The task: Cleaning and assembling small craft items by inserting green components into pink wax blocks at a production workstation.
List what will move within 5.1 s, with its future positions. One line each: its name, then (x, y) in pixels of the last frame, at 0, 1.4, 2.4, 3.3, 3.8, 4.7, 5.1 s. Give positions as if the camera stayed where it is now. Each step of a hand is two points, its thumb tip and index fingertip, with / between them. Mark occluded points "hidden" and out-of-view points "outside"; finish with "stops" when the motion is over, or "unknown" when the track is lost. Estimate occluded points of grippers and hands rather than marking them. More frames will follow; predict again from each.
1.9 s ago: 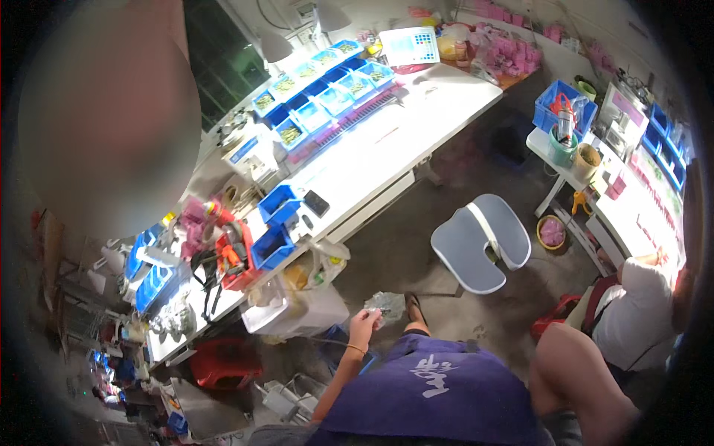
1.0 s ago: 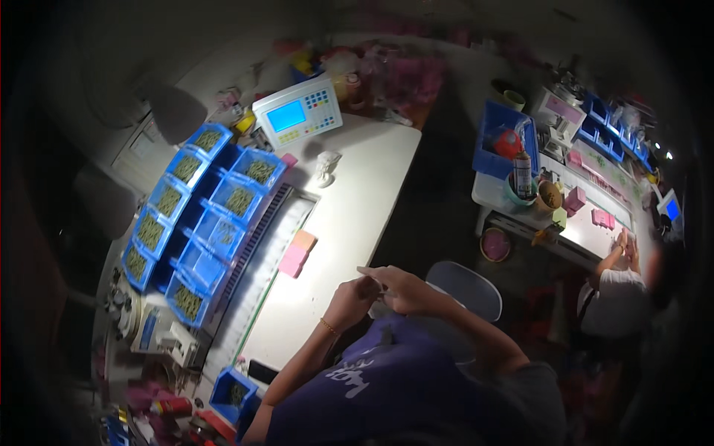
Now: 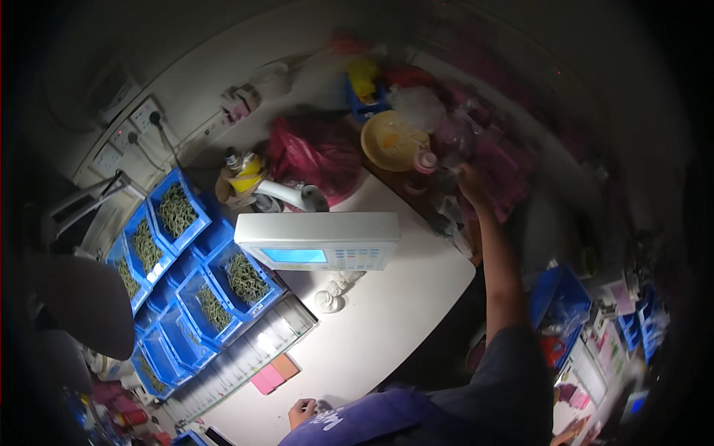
tan rubber mold: (284, 366) (284, 366) (284, 366) (284, 366) (284, 366) (304, 377) (309, 367)
left hand: (313, 401)/(312, 402) (345, 412)/(347, 408) (332, 381)/(330, 375) (321, 420)/(324, 425) (295, 429)/(302, 433) (309, 431)/(307, 433) (211, 338)/(199, 334)
right hand: (457, 169)/(455, 166) (357, 374)/(351, 361) (339, 373)/(334, 362) (331, 351)/(328, 343) (313, 357)/(306, 340) (310, 379)/(301, 352) (316, 369)/(310, 345)

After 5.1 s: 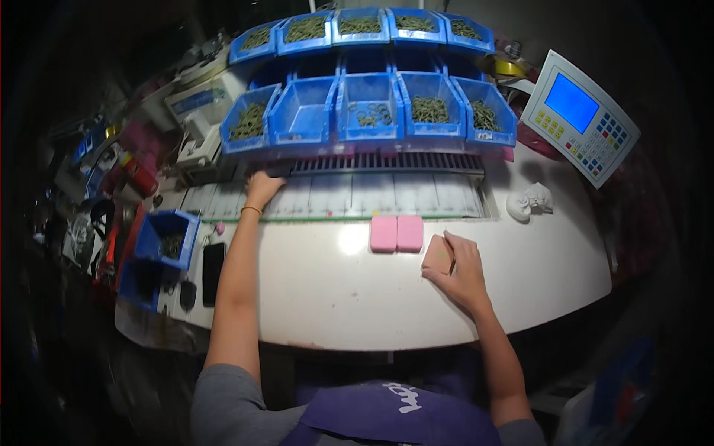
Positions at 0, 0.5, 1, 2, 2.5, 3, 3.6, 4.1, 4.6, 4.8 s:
tan rubber mold: (438, 255) (424, 240) (421, 240) (420, 242) (421, 239) (370, 315) (375, 332) (365, 316) (385, 314) (381, 314)
green branched wax piece: hidden hidden hidden hidden hidden hidden hidden (351, 318) (363, 310) (367, 307)
dark pink rubber mold: hidden hidden (294, 168) (358, 157) (370, 152) (376, 157) stops
dark pink rubber mold: hidden hidden hidden (326, 159) (339, 154) (345, 160) stops
left hand: (284, 186)/(268, 177) (221, 163)/(215, 155) (296, 181)/(286, 159) (332, 168)/(316, 155) (366, 176)/(339, 168) (386, 327)/(365, 294) (389, 339)/(372, 310) (347, 333)/(338, 304) (389, 323)/(387, 292) (387, 326)/(384, 296)
right hand: (427, 274)/(449, 234) (408, 261)/(428, 224) (405, 258)/(425, 222) (406, 259)/(421, 220) (410, 260)/(429, 214) (369, 346)/(378, 302) (390, 323)/(370, 303) (398, 308)/(398, 284) (396, 313)/(388, 294) (391, 307)/(388, 305)

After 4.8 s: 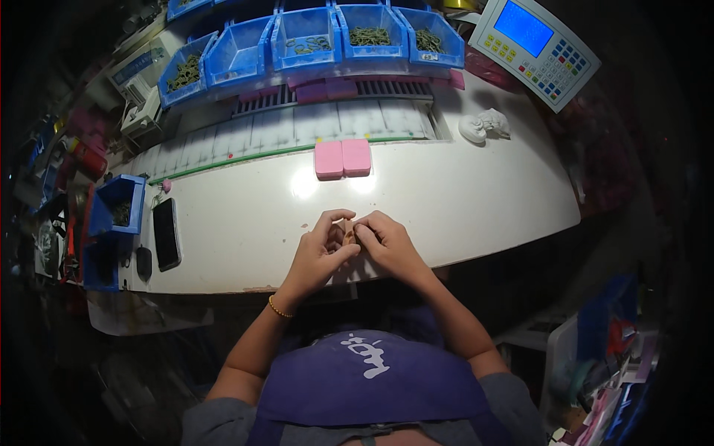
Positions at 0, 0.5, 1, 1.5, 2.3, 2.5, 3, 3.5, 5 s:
tan rubber mold: (347, 233) (351, 241) (295, 245) (301, 245) (319, 249) (313, 250) (312, 258) (312, 266) hidden
knotted white cloth powder pouch: (484, 126) (484, 126) (484, 126) (478, 129) (439, 196) (425, 223) (435, 221) (349, 251) (437, 194)
green branched wax piece: (335, 229) (347, 222) (351, 189) stops
left hand: (355, 248)/(351, 218) (343, 254)/(324, 219) (297, 227)/(304, 210) (264, 216)/(303, 216) (285, 214)/(319, 212) (287, 209)/(324, 210) (292, 216)/(327, 216) (298, 218)/(334, 215) (258, 179)/(253, 179)
right hand: (358, 230)/(357, 229) (351, 222)/(353, 223) (333, 267)/(328, 249) (488, 139)/(480, 109) (442, 213)/(439, 172) (441, 218)/(415, 188) (433, 224)/(437, 193) (371, 269)/(352, 243) (358, 217)/(358, 198)

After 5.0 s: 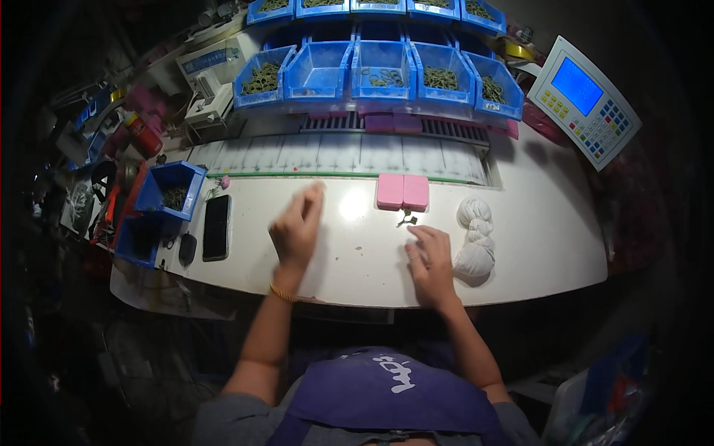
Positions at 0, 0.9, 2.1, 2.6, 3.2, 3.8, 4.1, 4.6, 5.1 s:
pink rubber mold: (415, 192) (423, 201) (394, 269) (357, 276) (386, 271) (374, 271) (380, 273) (366, 293) (369, 276)
knotted white cloth powder pouch: (475, 240) (475, 240) (475, 240) (475, 240) (475, 240) (475, 240) (475, 240) (475, 240) (447, 234)
green branched wax piece: hidden hidden (393, 250) (346, 265) (368, 265) (388, 264) (395, 232) stops
left hand: (320, 197)/(315, 196) (340, 225)/(342, 221) (396, 307)/(386, 281) (334, 256)/(329, 265) (393, 275)/(385, 264) (347, 265)/(349, 261) (366, 278)/(368, 250) (365, 272)/(378, 265) (344, 241)/(375, 253)
right hand: (408, 249)/(410, 231) (413, 218)/(426, 176) (410, 225)/(392, 227) (370, 292)/(375, 265) (397, 285)/(395, 269) (393, 264)/(393, 265) (400, 264)/(417, 234) (375, 279)/(382, 252) (453, 257)/(451, 229)

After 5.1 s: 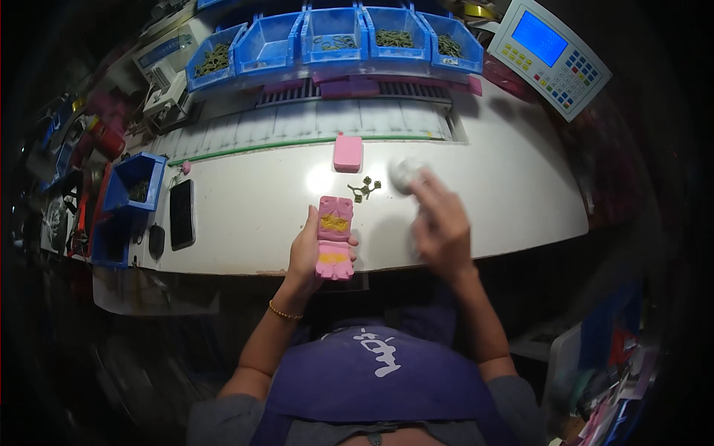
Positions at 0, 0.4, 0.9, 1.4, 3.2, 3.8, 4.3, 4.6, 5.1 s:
pink rubber mold: (335, 237) (333, 235) (302, 220) (345, 246) (167, 137) stops
pink rubber mold: (348, 153) (348, 153) (348, 153) (348, 153) (368, 232) (346, 236) (351, 235) (365, 233) (367, 234)
knotted white cloth powder pouch: (413, 187) (358, 234) (438, 189) (448, 197) stops
green branched wax piece: hidden hidden hidden hidden hidden (333, 238) (338, 230) (351, 219) (372, 204)
left hand: (309, 207)/(343, 217) (306, 200)/(345, 212) (281, 202)/(318, 210) (344, 236)/(347, 235) (367, 253)/(361, 214) (337, 253)/(327, 219) (341, 239)/(344, 218) (367, 240)/(370, 220) (364, 260)/(355, 223)
right hand: (423, 212)/(417, 181) (383, 268)/(363, 241) (421, 215)/(423, 189) (355, 247)/(353, 235) (364, 237)/(352, 214) (375, 231)/(368, 224) (369, 241)/(367, 224) (372, 232)/(370, 224) (376, 209)/(377, 206)

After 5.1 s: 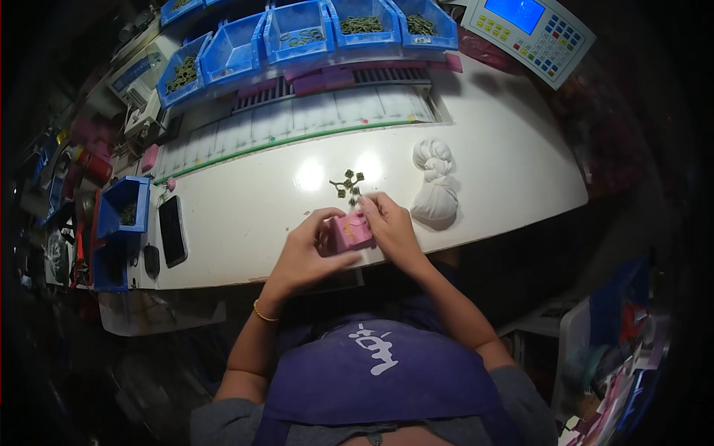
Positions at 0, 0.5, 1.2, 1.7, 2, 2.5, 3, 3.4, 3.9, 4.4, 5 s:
pink rubber mold: (350, 232) (335, 252) (306, 246) (294, 250) (278, 234) (292, 255) (235, 207) (230, 125) (237, 119) stops
knotted white cloth powder pouch: (434, 182) (434, 182) (434, 173) (339, 241) (382, 242) (459, 175) stops
green branched wax piece: (356, 198) (364, 190) (364, 190) (364, 190) (364, 190) (364, 190) (364, 190) (364, 190) (365, 187) (369, 205) (378, 217)
left hand: (354, 256)/(341, 221) (341, 273)/(327, 239) (281, 205)/(326, 210) (283, 209)/(330, 220) (280, 201)/(317, 207) (334, 232)/(336, 234) (268, 215)/(257, 195) (245, 129)/(230, 122) (329, 209)/(329, 203) (367, 212)/(374, 219) (372, 233)/(380, 232)
right hand: (361, 204)/(363, 200) (352, 254)/(346, 218) (440, 180)/(435, 152) (372, 273)/(343, 256) (409, 258)/(380, 239) (340, 238)/(335, 231) (392, 223)/(391, 209) (387, 226)/(386, 216) (376, 195)/(379, 189) (383, 221)/(384, 214) (385, 211)/(375, 219)

